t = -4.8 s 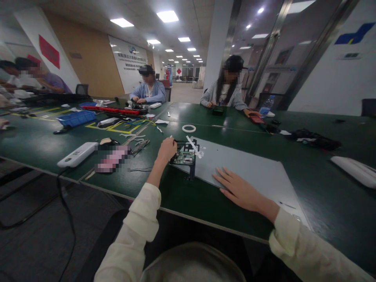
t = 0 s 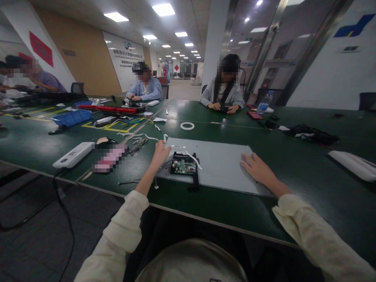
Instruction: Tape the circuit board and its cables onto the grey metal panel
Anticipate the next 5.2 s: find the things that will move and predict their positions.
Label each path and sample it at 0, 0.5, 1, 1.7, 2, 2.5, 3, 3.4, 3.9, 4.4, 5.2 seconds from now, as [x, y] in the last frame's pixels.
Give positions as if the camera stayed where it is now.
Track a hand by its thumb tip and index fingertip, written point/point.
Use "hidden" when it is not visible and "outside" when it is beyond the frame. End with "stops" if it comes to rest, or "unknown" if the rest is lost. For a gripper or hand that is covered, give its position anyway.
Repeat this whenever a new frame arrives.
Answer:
circuit board in black frame with cables: [184, 166] [184, 166] [185, 165] [196, 162] [202, 162] [204, 160] [205, 156] [206, 156] [202, 155] [206, 160] [207, 161]
white tape strip: [166, 139] [166, 139] [165, 138] [167, 139] [167, 141] [168, 141] [169, 141] [169, 141] [170, 142] [170, 143] [175, 143]
left hand: [169, 148]/[167, 145] [167, 145]/[167, 143] [166, 142]/[167, 144] [167, 143]/[168, 146] [168, 145]/[168, 149] [170, 145]/[170, 150] [168, 140]/[171, 145] [171, 145]/[171, 147] [171, 145]/[172, 147] [172, 148]/[173, 150] [172, 153]/[173, 157]
right hand: [243, 163]/[244, 155] [230, 166]/[229, 155] [193, 179]/[193, 151] [201, 172]/[205, 143] [208, 170]/[212, 142] [210, 168]/[215, 139] [213, 166]/[220, 137] [215, 164]/[223, 135] [211, 160]/[218, 136] [213, 166]/[219, 142] [215, 169]/[221, 144]

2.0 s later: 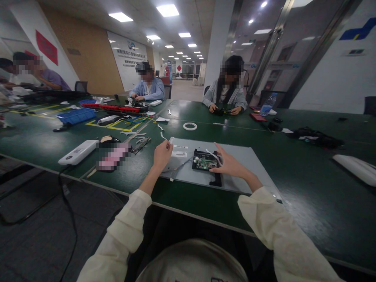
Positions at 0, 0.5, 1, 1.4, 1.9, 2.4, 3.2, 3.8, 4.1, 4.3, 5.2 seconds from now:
white tape strip: [171, 141] [171, 141] [173, 141] [173, 141] [173, 142] [173, 143] [178, 143] [182, 143] [201, 136] [208, 139] [209, 151]
left hand: [172, 145]/[171, 148] [174, 145]/[173, 150] [172, 140]/[174, 145] [174, 145]/[175, 147] [174, 145]/[175, 147] [175, 148]/[176, 150] [175, 153]/[176, 157] [181, 150]/[183, 150] [201, 139]/[201, 143] [206, 142]/[204, 145] [208, 158]/[209, 158]
right hand: [212, 171]/[216, 143] [213, 169]/[219, 140] [217, 167]/[224, 138] [219, 165]/[227, 136] [216, 160]/[222, 137] [216, 167]/[223, 143] [218, 170]/[224, 145] [218, 167]/[224, 143] [217, 147]/[215, 139] [211, 140]/[206, 141] [210, 146]/[210, 148]

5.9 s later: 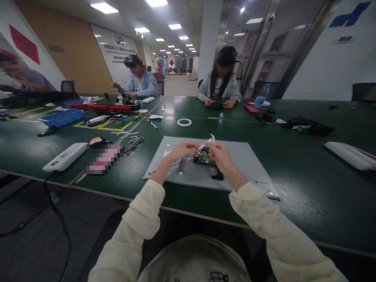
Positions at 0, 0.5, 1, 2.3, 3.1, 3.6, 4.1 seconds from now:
white tape strip: [204, 144] [205, 145] [215, 145] [220, 151] [231, 160] [217, 149] [214, 148]
white tape strip: [213, 139] [215, 139] [232, 132] hidden hidden hidden hidden
left hand: [201, 151]/[201, 153] [203, 153]/[200, 155] [202, 150]/[201, 154] [210, 151]/[211, 150] [209, 150]/[210, 148] [215, 142]/[217, 138] [211, 140]/[211, 141]
right hand: [206, 142]/[206, 147] [208, 141]/[209, 148] [223, 135]/[223, 139] [220, 149]/[223, 152] [220, 150]/[223, 153] [215, 149]/[219, 153] [214, 153]/[220, 157]

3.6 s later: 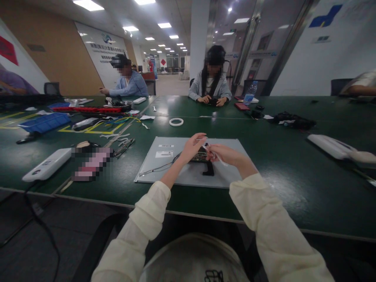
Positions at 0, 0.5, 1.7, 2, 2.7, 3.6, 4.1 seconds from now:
white tape strip: [207, 147] [204, 147] [191, 156] [207, 159] [211, 162] [214, 166] [210, 166]
white tape strip: hidden hidden [207, 145] [217, 146] [218, 153] [222, 157] [218, 159]
left hand: [205, 140]/[207, 136] [201, 139]/[202, 140] [191, 150]/[193, 148] [202, 151]/[202, 151] [205, 153]/[204, 154] [205, 165]/[206, 166] [204, 165]/[207, 165]
right hand: [205, 147]/[209, 151] [204, 151]/[210, 155] [205, 146]/[207, 149] [213, 147]/[215, 149] [214, 156]/[217, 158] [219, 165]/[219, 163] [215, 163]/[216, 163]

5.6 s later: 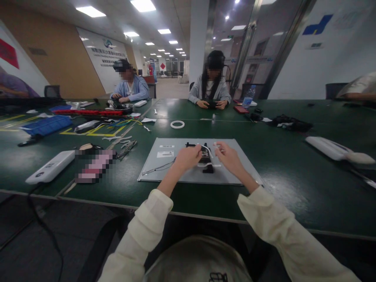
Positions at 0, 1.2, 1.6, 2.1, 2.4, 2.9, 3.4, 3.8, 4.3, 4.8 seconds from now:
white tape strip: [216, 145] [198, 144] [187, 148] [185, 149] [180, 153] [180, 153] [180, 155] [180, 156] [181, 158] [180, 154]
left hand: [200, 153]/[199, 152] [196, 144]/[197, 146] [183, 139]/[187, 140] [181, 142]/[183, 145] [180, 144]/[179, 148] [180, 148]/[179, 149] [180, 149]/[177, 150] [180, 147]/[176, 148] [179, 146]/[176, 148] [179, 144]/[177, 148]
right hand: [215, 150]/[213, 146] [193, 148]/[197, 138] [191, 154]/[186, 146] [188, 154]/[185, 152] [183, 159]/[181, 159] [183, 161]/[181, 162] [181, 165]/[180, 164] [180, 170]/[181, 170] [179, 173]/[181, 174] [175, 182]/[170, 168]

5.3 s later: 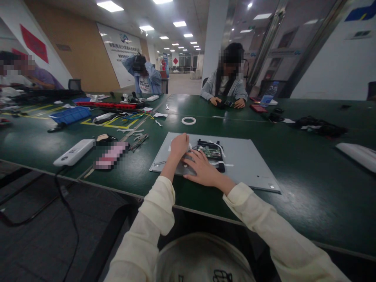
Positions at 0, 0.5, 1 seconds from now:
grey metal panel: [211, 157] [231, 155] [266, 159]
circuit board in black frame with cables: [210, 152] [226, 147] [257, 148]
white tape strip: [223, 164] [235, 158] [263, 161]
white tape strip: [191, 148] [204, 144] hidden
right hand: [185, 176]/[183, 161] [196, 158]/[198, 147] [222, 146]/[227, 140]

